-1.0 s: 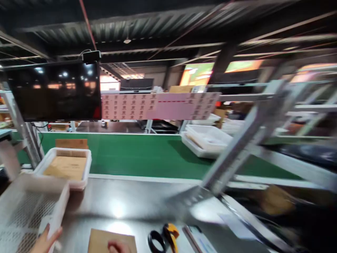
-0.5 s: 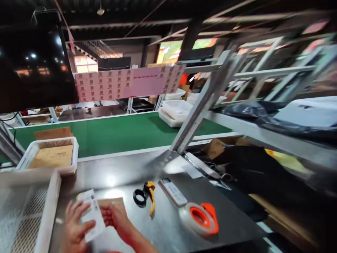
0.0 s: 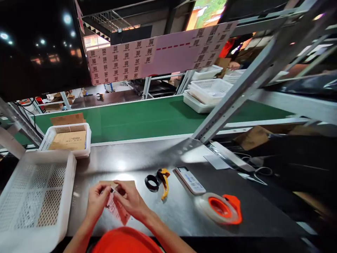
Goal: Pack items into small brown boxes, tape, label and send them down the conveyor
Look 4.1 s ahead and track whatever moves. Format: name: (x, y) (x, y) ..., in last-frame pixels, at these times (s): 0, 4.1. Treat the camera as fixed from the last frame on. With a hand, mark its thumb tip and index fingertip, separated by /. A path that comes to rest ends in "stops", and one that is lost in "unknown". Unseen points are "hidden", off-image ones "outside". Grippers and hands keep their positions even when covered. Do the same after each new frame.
white shipping label: (118, 205) (117, 196)
left hand: (111, 185)/(112, 188) (99, 207)/(105, 191)

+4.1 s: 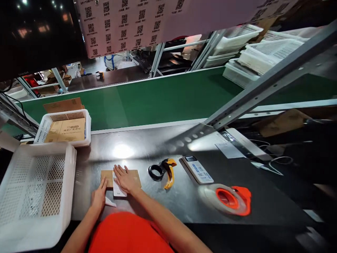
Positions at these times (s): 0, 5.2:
small brown cardboard box: (120, 180) (155, 107)
white shipping label: (120, 185) (154, 105)
left hand: (102, 195)/(107, 179) (10, 230)/(12, 213)
right hand: (114, 180)/(112, 170) (58, 175)/(61, 175)

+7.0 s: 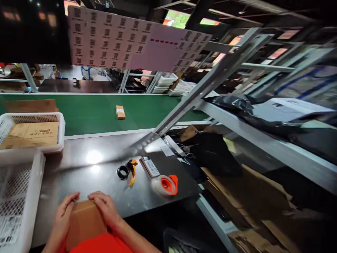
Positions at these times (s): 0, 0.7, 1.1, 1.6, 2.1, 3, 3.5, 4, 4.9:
small brown cardboard box: (85, 223) (87, 198) (90, 200) (88, 203) (81, 204) (81, 217) (89, 222) (87, 215) (101, 219)
orange tape dispenser with clear tape: (166, 185) (165, 181) (135, 188) (92, 198) (90, 198) (85, 207) (82, 211) (85, 211) (120, 199)
right hand: (94, 195)/(88, 194) (163, 179)/(167, 180) unknown

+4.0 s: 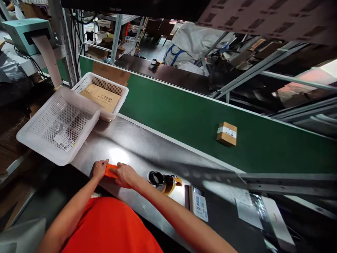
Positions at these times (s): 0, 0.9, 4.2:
small brown cardboard box: (108, 176) (118, 188) (125, 170)
orange tape dispenser with clear tape: (112, 171) (134, 192) hidden
left hand: (107, 159)/(107, 164) (114, 159)/(114, 159) (64, 130)/(63, 123)
right hand: (116, 178)/(112, 172) (146, 198)/(140, 189) unknown

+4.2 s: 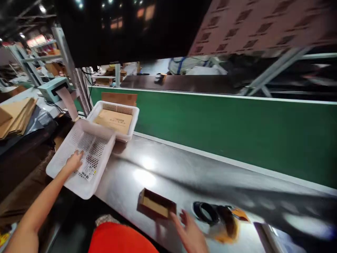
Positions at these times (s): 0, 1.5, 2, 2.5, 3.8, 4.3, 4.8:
small brown cardboard box: (156, 204) (156, 211) (157, 208) (155, 204) (144, 207) (143, 209) (141, 213)
orange tape dispenser with clear tape: hidden outside outside outside hidden (167, 226) (153, 215)
small item in clear plastic bag: (80, 157) hidden (152, 207) hidden hidden hidden hidden
left hand: (83, 160)/(82, 153) (164, 214)/(164, 220) (154, 217)/(149, 202) unknown

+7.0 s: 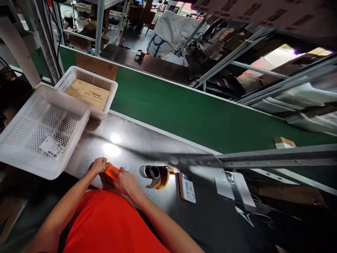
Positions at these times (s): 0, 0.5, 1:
orange tape dispenser with clear tape: (112, 172) (126, 185) (128, 188)
right hand: (112, 179)/(112, 172) (125, 193)/(123, 182) (132, 197)/(128, 189)

